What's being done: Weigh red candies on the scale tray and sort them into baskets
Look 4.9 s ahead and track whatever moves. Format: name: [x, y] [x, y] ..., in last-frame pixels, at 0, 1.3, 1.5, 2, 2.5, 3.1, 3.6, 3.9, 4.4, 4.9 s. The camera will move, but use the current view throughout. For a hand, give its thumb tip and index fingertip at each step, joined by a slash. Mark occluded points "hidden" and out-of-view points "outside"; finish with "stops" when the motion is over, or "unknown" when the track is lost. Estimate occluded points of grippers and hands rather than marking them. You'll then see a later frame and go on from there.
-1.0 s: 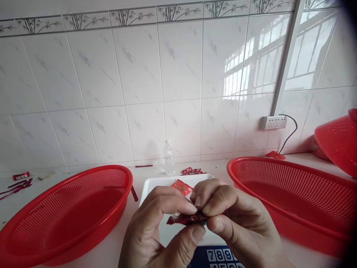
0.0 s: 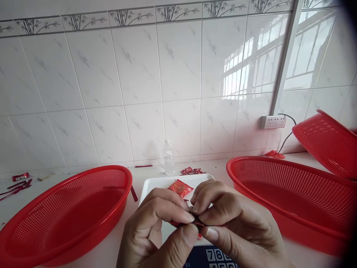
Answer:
small dark red wrapped candy: [194, 219] [190, 214] [193, 217] [190, 199] [182, 201] [188, 206] [192, 207] [191, 207] [193, 212] [193, 216]
left hand: [195, 221]/[190, 226] [193, 219]/[203, 226] [192, 218]/[198, 225] [151, 191]/[153, 189] [166, 197]/[159, 173] [187, 209]/[188, 195] [176, 200]/[185, 201] [180, 201]/[189, 203] [188, 211]/[192, 212] [188, 215]/[194, 217]
right hand: [200, 229]/[203, 238] [202, 218]/[201, 227] [201, 219]/[202, 232] [208, 205]/[209, 213] [211, 237]/[208, 201] [202, 204]/[203, 212] [208, 196]/[206, 212] [197, 206]/[197, 210] [194, 217]/[193, 212] [202, 213]/[204, 225]

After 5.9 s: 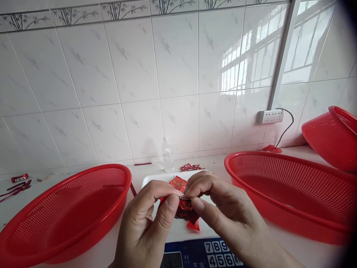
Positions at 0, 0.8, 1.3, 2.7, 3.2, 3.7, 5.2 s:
small dark red wrapped candy: [184, 208] [174, 203] [170, 194] [201, 214] [200, 217] [201, 217] [188, 211]
left hand: [176, 193]/[188, 201] [161, 181]/[169, 192] [188, 200]/[188, 196] [214, 231]/[201, 235] [207, 223]/[186, 249] [197, 215]/[194, 247] [180, 203]/[182, 215]
right hand: [187, 196]/[189, 208] [181, 202]/[181, 200] [184, 195]/[191, 210] [192, 196]/[202, 212] [197, 188]/[203, 217] [199, 187]/[195, 213] [195, 213]/[185, 209]

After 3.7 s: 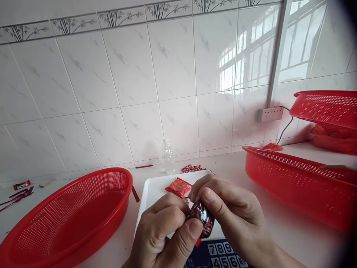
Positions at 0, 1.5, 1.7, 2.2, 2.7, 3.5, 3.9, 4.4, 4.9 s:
small dark red wrapped candy: [201, 218] [188, 212] [188, 209] [188, 209] [189, 209] [189, 212] [196, 192] [193, 196] [194, 194]
left hand: [197, 216]/[196, 249] [180, 205]/[182, 217] [184, 203]/[184, 204] [186, 211]/[189, 212] [177, 208]/[183, 208] [179, 208]/[185, 209] [158, 182]/[164, 187] unknown
right hand: [198, 188]/[195, 214] [194, 214]/[185, 210] [192, 201]/[191, 211] [191, 209]/[191, 213] [198, 206]/[194, 207] [196, 209]/[194, 212] [206, 178]/[200, 183] [191, 181]/[192, 190] [190, 195]/[186, 191]

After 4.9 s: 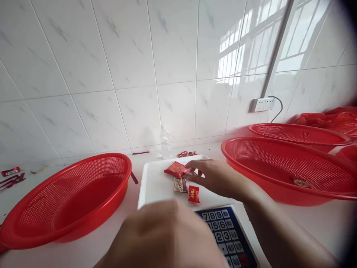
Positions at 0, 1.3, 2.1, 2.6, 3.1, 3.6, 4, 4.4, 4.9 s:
small dark red wrapped candy: [192, 173] [192, 182] hidden hidden hidden hidden hidden hidden hidden
large bright red candy packet: [176, 169] [179, 166] [185, 184] [191, 186] [194, 189] [192, 188] [197, 188] [184, 175] [184, 174]
right hand: [189, 175]/[185, 171] [190, 171]/[185, 176] [195, 171]/[194, 186] [204, 162]/[204, 185] [202, 167]/[209, 192] [204, 160]/[205, 183] [205, 150]/[211, 178] [195, 169]/[199, 190] [202, 175]/[192, 194]

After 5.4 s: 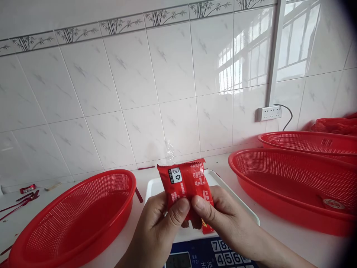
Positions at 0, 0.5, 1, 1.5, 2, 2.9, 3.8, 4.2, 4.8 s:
large bright red candy packet: [185, 190] [188, 198] [188, 202] [188, 190] [187, 185] [177, 180] [179, 188] [179, 185] [178, 191]
left hand: [189, 193]/[206, 210] [186, 187]/[199, 193] [181, 187]/[197, 187] [191, 193]/[197, 200] [199, 198]/[204, 190] [175, 182]/[180, 198] [183, 190]/[178, 176] [182, 186]/[185, 177] [178, 184]/[184, 191]
right hand: [190, 197]/[194, 226] [188, 197]/[197, 220] [188, 199]/[189, 222] [195, 190]/[180, 205] [195, 182]/[188, 208] [199, 174]/[191, 211] [185, 184]/[180, 187] [180, 197]/[179, 188] [177, 203]/[178, 205]

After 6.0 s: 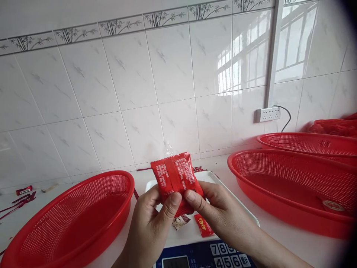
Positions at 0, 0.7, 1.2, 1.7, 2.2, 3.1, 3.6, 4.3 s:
large bright red candy packet: [177, 183] [179, 188] [181, 196] [183, 199] [176, 190] [170, 198] [179, 197] [179, 199]
left hand: [183, 191]/[190, 189] [192, 194]/[200, 186] [189, 193]/[195, 182] [185, 189]/[188, 179] [181, 186]/[184, 181] [189, 199]/[197, 192] [171, 208]/[167, 205] [175, 203]/[174, 221]
right hand: [180, 192]/[176, 208] [185, 187]/[177, 210] [180, 190]/[178, 204] [182, 188]/[177, 194] [180, 191]/[184, 201] [186, 205]/[181, 205] [190, 192]/[192, 201] [189, 197]/[189, 202]

